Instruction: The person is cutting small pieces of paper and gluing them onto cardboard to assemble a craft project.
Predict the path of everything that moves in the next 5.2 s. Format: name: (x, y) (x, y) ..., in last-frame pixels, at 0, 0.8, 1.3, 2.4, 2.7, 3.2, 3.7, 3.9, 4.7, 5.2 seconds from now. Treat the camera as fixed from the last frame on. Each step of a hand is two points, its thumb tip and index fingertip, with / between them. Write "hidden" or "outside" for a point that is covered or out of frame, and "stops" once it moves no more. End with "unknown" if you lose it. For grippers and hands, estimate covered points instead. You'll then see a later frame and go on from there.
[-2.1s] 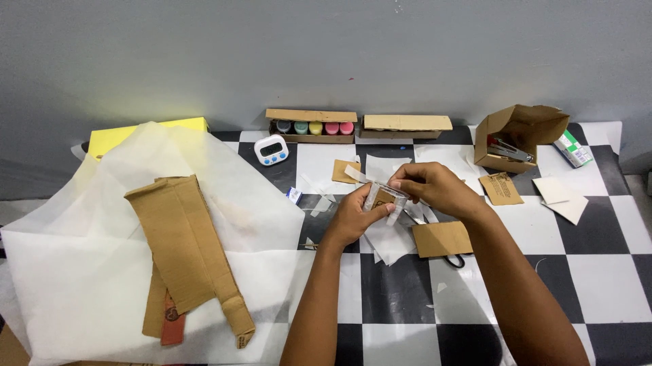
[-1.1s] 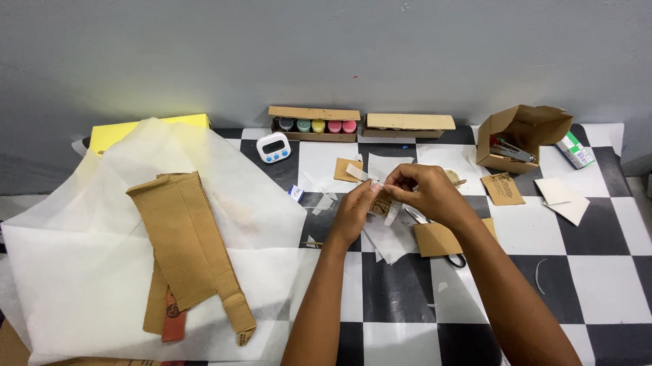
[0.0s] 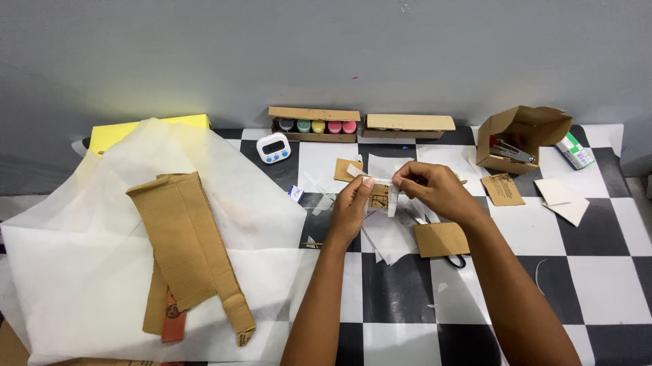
small cardboard square with white paper edging: (379, 196) (392, 200) (383, 188) (389, 186) (389, 186) (389, 186) (387, 184) (386, 183) (382, 190) (386, 198)
left hand: (372, 181)/(376, 197) (382, 189)/(387, 185) (370, 182)/(371, 176) (371, 191)/(373, 179) (371, 192)/(372, 181) (376, 193)/(374, 181) (380, 193)/(374, 177) (379, 194)/(373, 176) (367, 186)/(364, 176) (377, 191)/(373, 183)
right hand: (398, 184)/(396, 187) (398, 184)/(397, 186) (391, 184)/(386, 175) (392, 184)/(400, 166) (392, 185)/(401, 167) (392, 186)/(402, 166) (391, 185)/(400, 164) (388, 186)/(403, 159) (389, 188)/(390, 181) (387, 188)/(386, 185)

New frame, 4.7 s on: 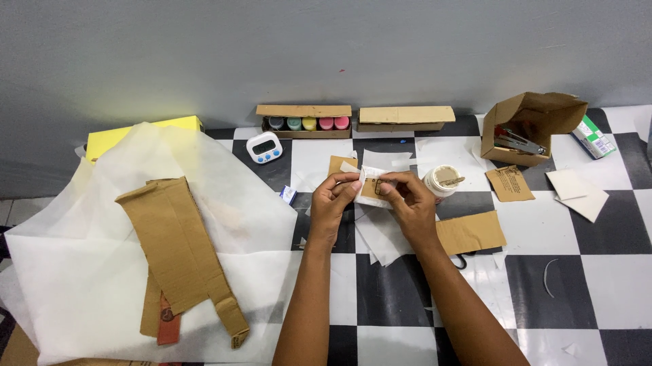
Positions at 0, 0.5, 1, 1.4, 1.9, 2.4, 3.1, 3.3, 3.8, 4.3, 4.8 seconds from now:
small cardboard square with white paper edging: (375, 188) (380, 196) (382, 199) (381, 201) (378, 204) (387, 203) stops
left hand: (359, 184)/(357, 173) (369, 189)/(366, 180) (371, 188)/(369, 181) (370, 189)/(369, 181) (372, 193)/(371, 184) (371, 200)/(374, 190) (373, 204)/(377, 192) (373, 200)/(377, 190) (372, 201)/(377, 190) (373, 203)/(379, 183) (368, 199)/(377, 185)
right hand: (382, 186)/(383, 178) (380, 185)/(380, 182) (379, 187)/(383, 185) (377, 188)/(381, 185) (375, 189)/(376, 187) (387, 183)/(386, 185) (391, 180)/(388, 183) stops

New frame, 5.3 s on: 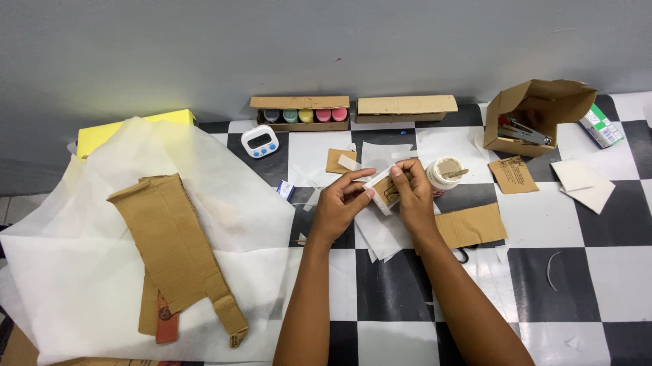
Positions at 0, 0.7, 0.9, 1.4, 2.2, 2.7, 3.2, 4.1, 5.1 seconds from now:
small cardboard square with white paper edging: (386, 190) (380, 186) (373, 182) (370, 181) (371, 183) (368, 183) (370, 180) (372, 185) (373, 187)
wooden glue stick: (455, 173) (455, 173) (455, 173) (451, 176) (493, 179) (380, 185) (381, 179) (386, 182) (394, 183)
left hand: (373, 194)/(374, 171) (366, 186)/(366, 170) (359, 183)/(357, 167) (355, 181)/(352, 170) (356, 183)/(353, 171) (354, 184)/(352, 168) (354, 184)/(351, 167) (357, 188)/(355, 170) (356, 189)/(356, 172)
right hand: (394, 169)/(391, 170) (394, 169)/(394, 157) (382, 182)/(391, 165) (460, 171)/(466, 174) (540, 179)/(538, 181) (413, 192)/(413, 189) (412, 186)/(413, 187) (416, 185)/(417, 186) (424, 185)/(424, 185)

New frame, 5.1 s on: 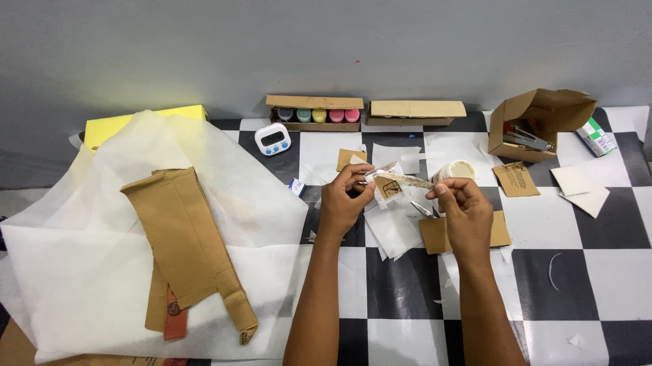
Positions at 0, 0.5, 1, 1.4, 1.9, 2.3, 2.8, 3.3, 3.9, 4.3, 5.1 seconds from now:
wooden glue stick: (409, 181) (408, 181) (412, 180) (410, 181) (420, 178) (421, 178) (420, 180) (427, 178) (425, 177) (404, 185) (486, 177)
right hand: (437, 184)/(436, 184) (437, 186)/(436, 186) (442, 185)/(441, 185) (440, 187)/(440, 186) (451, 187)/(450, 186) (451, 189)/(451, 187) (450, 190)/(451, 188) (459, 187)/(460, 184) (459, 188)/(458, 187) (436, 191)/(435, 192) (516, 182)/(520, 182)

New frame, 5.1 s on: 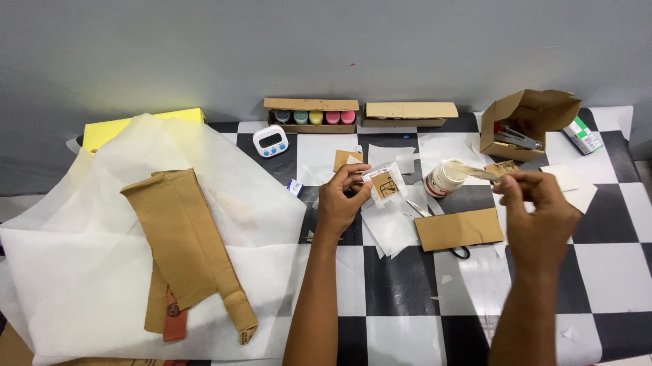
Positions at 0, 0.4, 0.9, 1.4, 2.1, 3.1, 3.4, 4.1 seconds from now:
small cardboard square with white paper edging: (384, 185) (386, 186) (394, 192) (398, 200) (398, 207) (394, 207) (391, 206) (382, 190)
wooden glue stick: (477, 173) (462, 173) (464, 171) stops
left hand: (371, 183)/(369, 172) (373, 184)/(372, 175) (380, 191)/(379, 177) (386, 195)/(387, 182) (383, 188)/(388, 190) (386, 197)/(386, 182) (384, 193)/(383, 181) (362, 175)/(369, 171)
right hand: (506, 177)/(509, 177) (468, 174)/(474, 172) (423, 165)/(420, 158) (400, 183)/(403, 190) (401, 193)/(403, 193) (398, 192)/(398, 194) (399, 189)/(398, 193) (385, 188)/(383, 179)

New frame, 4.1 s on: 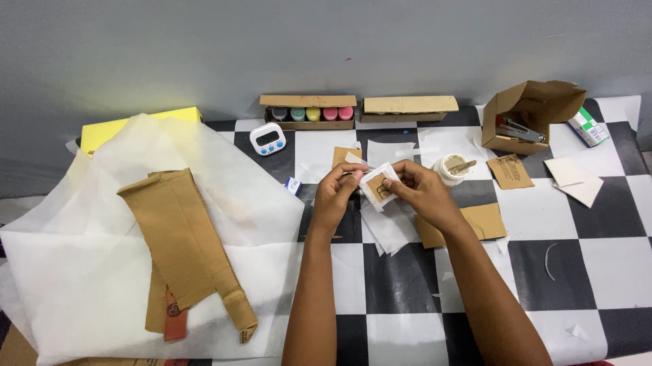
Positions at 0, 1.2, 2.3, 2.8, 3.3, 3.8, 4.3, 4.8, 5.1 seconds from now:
small cardboard square with white paper edging: (380, 187) (371, 177) (375, 187) (375, 188) (373, 188) (371, 189) (370, 192) (371, 195) (372, 197)
left hand: (360, 172)/(367, 168) (376, 187)/(366, 161) (379, 184)/(374, 175) (385, 185)/(379, 177) (385, 184)/(380, 177) (381, 183)/(380, 178) (381, 189)/(378, 182) (382, 194)/(380, 186) (383, 197)/(379, 184)
right hand: (383, 185)/(381, 176) (384, 190)/(393, 155) (390, 182)/(388, 178) (386, 184)/(388, 184) (385, 185)/(386, 184) (383, 187)/(384, 185) (385, 184)/(385, 176) (385, 190)/(384, 185) (384, 193)/(382, 187)

